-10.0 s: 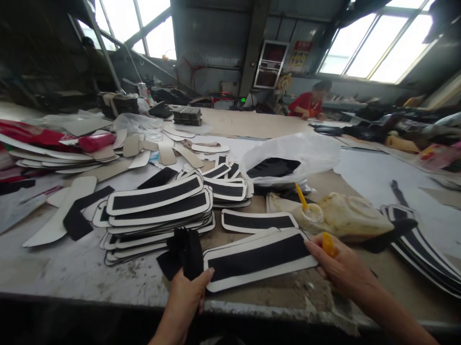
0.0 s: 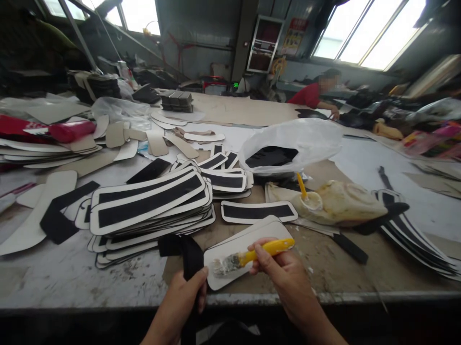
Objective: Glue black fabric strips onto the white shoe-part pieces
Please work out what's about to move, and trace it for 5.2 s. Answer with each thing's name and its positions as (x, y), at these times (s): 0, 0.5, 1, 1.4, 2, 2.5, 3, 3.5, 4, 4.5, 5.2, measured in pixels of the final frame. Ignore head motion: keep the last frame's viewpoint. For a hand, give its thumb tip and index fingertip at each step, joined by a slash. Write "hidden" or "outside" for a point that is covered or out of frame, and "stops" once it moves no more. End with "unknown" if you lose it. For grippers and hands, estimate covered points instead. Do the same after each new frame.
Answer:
yellow-handled glue brush: (256, 254) (281, 240) (307, 246) (254, 258) (320, 243) (241, 265) (237, 266) (310, 241) (246, 297) (221, 249) (234, 258)
bunch of black fabric strips: (187, 254) (186, 254) (187, 252) (184, 255) (183, 256) (170, 287) (193, 296) (164, 278) (186, 247) (186, 245) (189, 242)
black fabric strip: hidden hidden hidden hidden hidden hidden (215, 264) (299, 276) (264, 280) (242, 283) (251, 283)
left hand: (207, 265)/(203, 294) (209, 267)/(202, 295) (210, 268)/(202, 296) (207, 268)/(201, 297) (210, 266)/(200, 294) (190, 289)/(197, 305) (220, 305)/(227, 331) (200, 287)/(195, 284) (209, 268)/(200, 284) (204, 265)/(198, 277) (210, 260)/(200, 280)
right hand: (258, 247)/(255, 246) (279, 238)/(278, 237) (302, 243)/(299, 237) (257, 255)/(255, 254) (317, 243)/(311, 235) (228, 278)/(234, 290) (215, 275)/(225, 282) (286, 250)/(283, 249) (248, 333)/(253, 336) (226, 258)/(228, 261) (241, 274)/(242, 268)

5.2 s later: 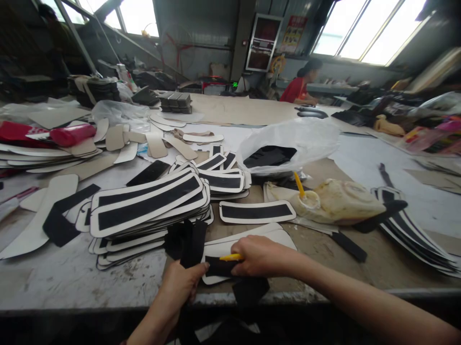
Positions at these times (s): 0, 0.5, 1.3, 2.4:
yellow-handled glue brush: (232, 258) (285, 241) (279, 237) (326, 240)
bunch of black fabric strips: (188, 242) (189, 243) (192, 242) (169, 250)
black fabric strip: (249, 283) (243, 258) (240, 257) (253, 252)
left hand: (209, 260)/(198, 280) (209, 260)/(198, 291) (212, 259)/(206, 280) (190, 260)/(190, 266)
right hand: (238, 273)/(240, 268) (280, 245)/(284, 249) (274, 242)/(280, 242) (300, 238)/(307, 247)

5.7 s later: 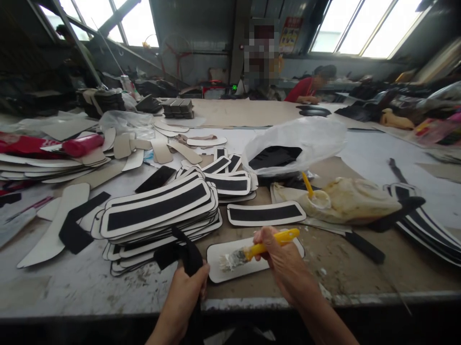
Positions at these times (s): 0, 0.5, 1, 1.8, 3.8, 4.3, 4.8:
yellow-handled glue brush: (258, 249) (286, 245) (312, 247) (251, 261) hidden hidden hidden
bunch of black fabric strips: (185, 254) (184, 254) (186, 255) (186, 254) hidden hidden (160, 307)
left hand: (211, 262)/(207, 272) (211, 265)/(209, 282) (211, 265)/(206, 293) (210, 269)/(207, 283) unknown
right hand: (263, 229)/(256, 243) (283, 230)/(283, 243) (300, 239)/(299, 246) (256, 242)/(255, 259) unknown

